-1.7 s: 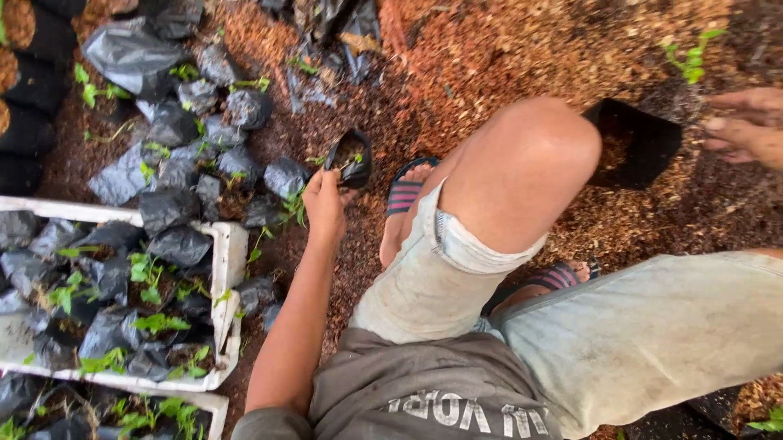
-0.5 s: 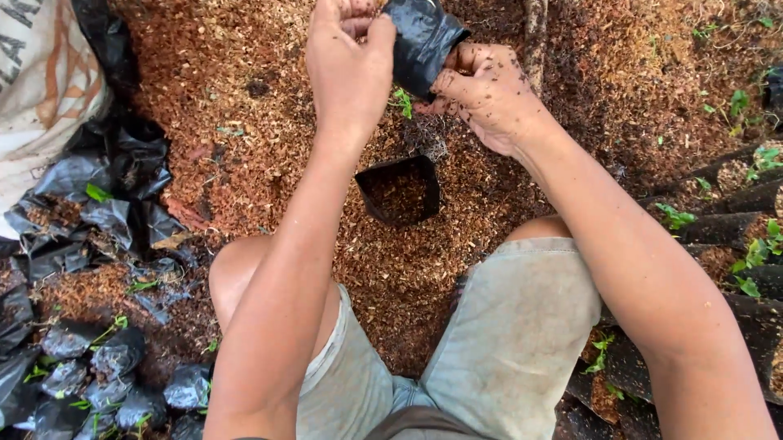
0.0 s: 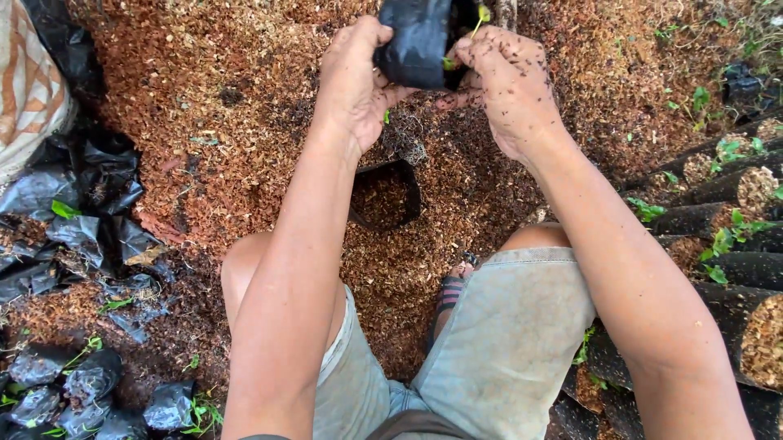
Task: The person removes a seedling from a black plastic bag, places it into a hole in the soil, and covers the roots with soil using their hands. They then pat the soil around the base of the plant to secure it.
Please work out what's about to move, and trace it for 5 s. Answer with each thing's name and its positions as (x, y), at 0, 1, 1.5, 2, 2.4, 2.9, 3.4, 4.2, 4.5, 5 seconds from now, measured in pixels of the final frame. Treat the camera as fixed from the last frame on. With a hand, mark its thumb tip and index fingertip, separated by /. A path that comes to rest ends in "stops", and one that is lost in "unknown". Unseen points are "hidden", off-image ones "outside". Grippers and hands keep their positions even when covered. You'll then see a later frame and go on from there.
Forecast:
small black plastic seedling bag: (420, 42) (421, 45) (444, 40) (453, 44) (443, 56) (406, 51) (364, 52) (364, 79) (372, 75) (313, 75)
small sprout with root ball: (475, 24) (465, 43) (500, 19) (489, 29) (481, 36) (474, 43) (511, 57) (539, 68) (514, 110) (523, 137)
left hand: (387, 32)/(389, 25) (394, 30)/(391, 20) (416, 58)/(414, 22) (433, 79)/(419, 22) (423, 81)/(421, 29) (347, 42)/(350, 37) (302, 32)/(304, 30) (308, 67)/(311, 67) (333, 44)/(334, 52) (284, 40)/(293, 51)
right hand: (467, 44)/(459, 59) (442, 47)/(449, 38) (463, 34)/(464, 28) (470, 40)/(473, 40) (452, 60)/(453, 56) (499, 32)/(495, 47) unknown

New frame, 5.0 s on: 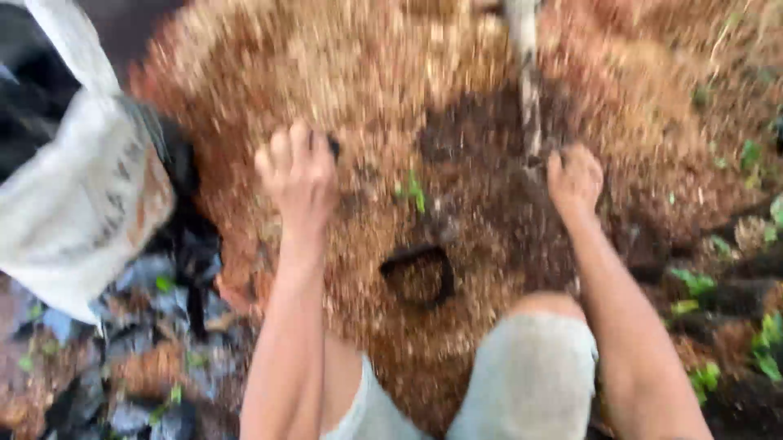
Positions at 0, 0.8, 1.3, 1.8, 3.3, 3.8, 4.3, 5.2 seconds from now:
small black plastic seedling bag: (330, 147) (276, 181) hidden hidden hidden hidden hidden hidden
leafy green seedling with roots: (415, 196) (415, 196) (415, 196) (415, 196) (445, 157) (420, 168) (429, 176) (428, 183)
small sprout with root ball: (536, 177) (578, 177) (570, 185) (563, 175) (510, 185) (442, 177) (446, 180) hidden
left hand: (308, 124)/(315, 131) (221, 181)/(222, 173) unknown
right hand: (552, 154)/(562, 157) (591, 172)/(603, 167) (598, 182)/(594, 186) (591, 173)/(590, 174) (524, 182)/(521, 168) (450, 179)/(450, 173) (454, 188)/(442, 180) (466, 172)/(458, 169)

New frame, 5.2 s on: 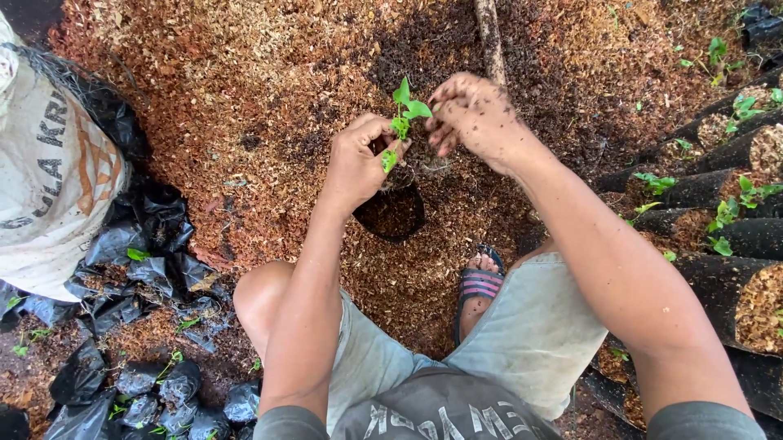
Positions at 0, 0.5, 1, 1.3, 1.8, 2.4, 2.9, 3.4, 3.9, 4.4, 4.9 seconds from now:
leafy green seedling with roots: (401, 126) (389, 155) (343, 171) (379, 198) (373, 175) (368, 163) (400, 183) (389, 173) (397, 183) (399, 189) (410, 199)
large open black planting bag: (390, 210) (390, 210) (390, 210) (390, 210) (390, 210) (390, 210) (377, 179) (390, 179) stops
left hand: (403, 144)/(404, 139) (393, 174)/(400, 154) (361, 187)/(358, 182) (361, 194)/(371, 195) (350, 178)/(354, 177) (351, 170)/(354, 162) (374, 180)/(382, 179) (379, 185)/(383, 176) (376, 189)/(380, 182) (377, 188)/(384, 192) (377, 196)/(383, 189)
right hand: (442, 108)/(433, 106) (468, 122)/(460, 106) (463, 131)/(460, 115) (474, 125)/(472, 114) (443, 187)/(443, 183) (404, 209)/(384, 188) (424, 183)/(420, 183) (414, 182)/(411, 176) (443, 146)/(433, 147) (425, 226)/(433, 206) (404, 160)/(389, 143)

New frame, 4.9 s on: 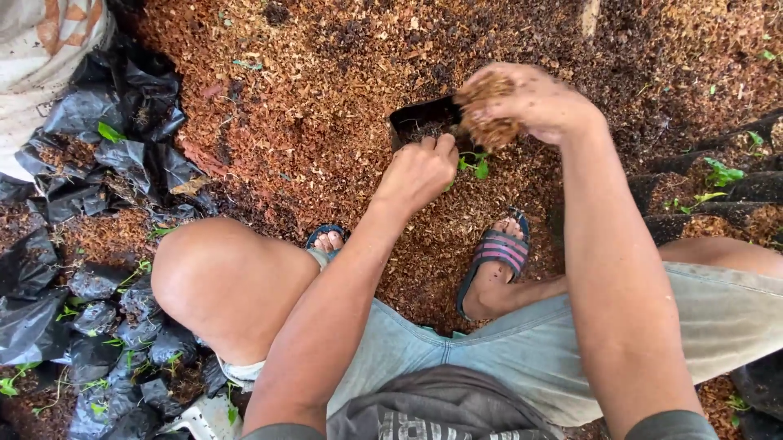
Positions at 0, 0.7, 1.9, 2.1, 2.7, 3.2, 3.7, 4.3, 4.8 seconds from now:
leafy green seedling with roots: (470, 163) (463, 164) (465, 156) (464, 156) (456, 114) (447, 103) (441, 101) (454, 121) (452, 112)
large open black planting bag: (428, 130) (428, 130) (428, 130) (428, 130) (428, 130) (428, 130) (428, 130) (434, 125) (446, 132)
left hand: (427, 151)/(435, 145) (427, 152)/(431, 150) (431, 142)/(427, 142) (430, 138)/(429, 138) (434, 124)/(437, 123) (421, 123)/(430, 104) (404, 124)/(423, 106) (415, 133)/(429, 125) (410, 134)/(434, 117)
right hand: (480, 114)/(462, 89) outside (422, 102)/(412, 100) (441, 82)/(439, 85) (459, 182)/(478, 154) (485, 166)/(503, 143) (492, 144)/(489, 137) (492, 133)/(501, 135) (432, 233)/(454, 188)

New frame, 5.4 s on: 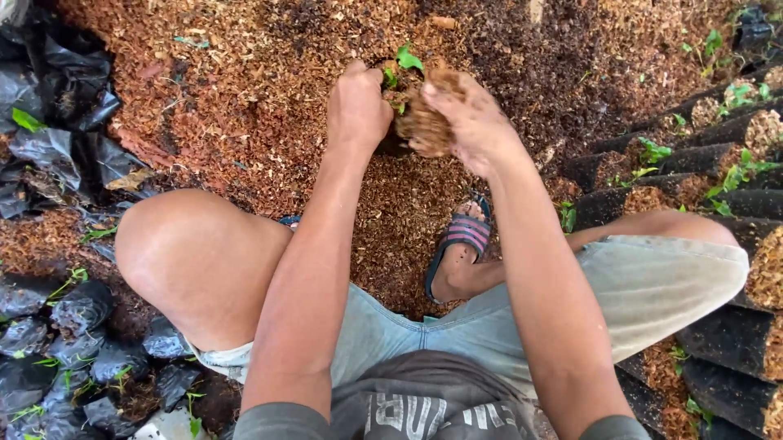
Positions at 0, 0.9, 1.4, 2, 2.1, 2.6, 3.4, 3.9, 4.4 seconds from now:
leafy green seedling with roots: (398, 73) (425, 109) (420, 108) (422, 108) (422, 103) (424, 119) (416, 105) (417, 98) (430, 112)
left hand: (365, 100)/(381, 80) (393, 114)/(401, 118) (392, 112)/(399, 110) (391, 110)/(401, 105) (388, 109)/(401, 106) (392, 119)/(402, 124) (386, 103)/(398, 101) (387, 107)/(400, 103) (397, 114)/(406, 113)
right hand: (429, 94)/(436, 73) (451, 98)/(443, 88) (438, 111)/(444, 117) (423, 116)/(433, 94) (420, 113)/(432, 90) (437, 119)/(418, 91) (428, 151)/(422, 144) (387, 183)/(381, 169) (461, 116)/(455, 114)

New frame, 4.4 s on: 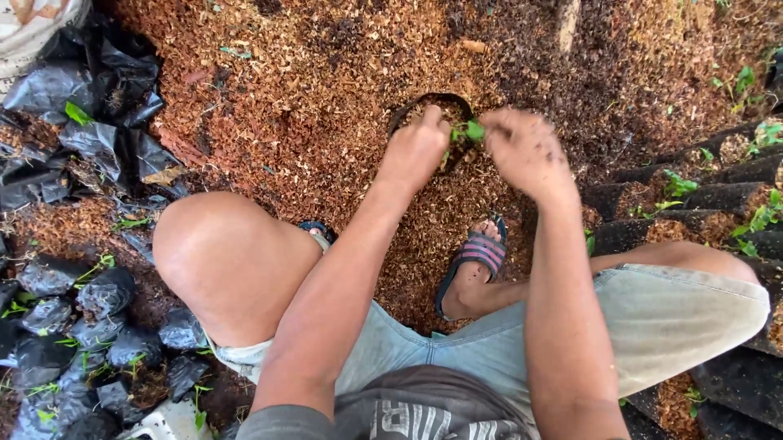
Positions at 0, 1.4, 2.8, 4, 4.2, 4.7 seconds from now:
leafy green seedling with roots: (462, 132) (439, 118) (453, 130) stops
large open black planting bag: (434, 127) (434, 134) (451, 135) (445, 136) (448, 141) (439, 137)
left hand: (430, 133)/(439, 133) (408, 127)/(419, 119) (424, 132)/(433, 129) (424, 142)/(446, 129) (426, 142)/(445, 131) (422, 132)/(436, 123)
right hand: (497, 138)/(489, 135) (458, 167)/(456, 176) (458, 155)/(458, 133) (455, 159)/(460, 133) (480, 144)/(480, 127) (530, 123)/(534, 118)

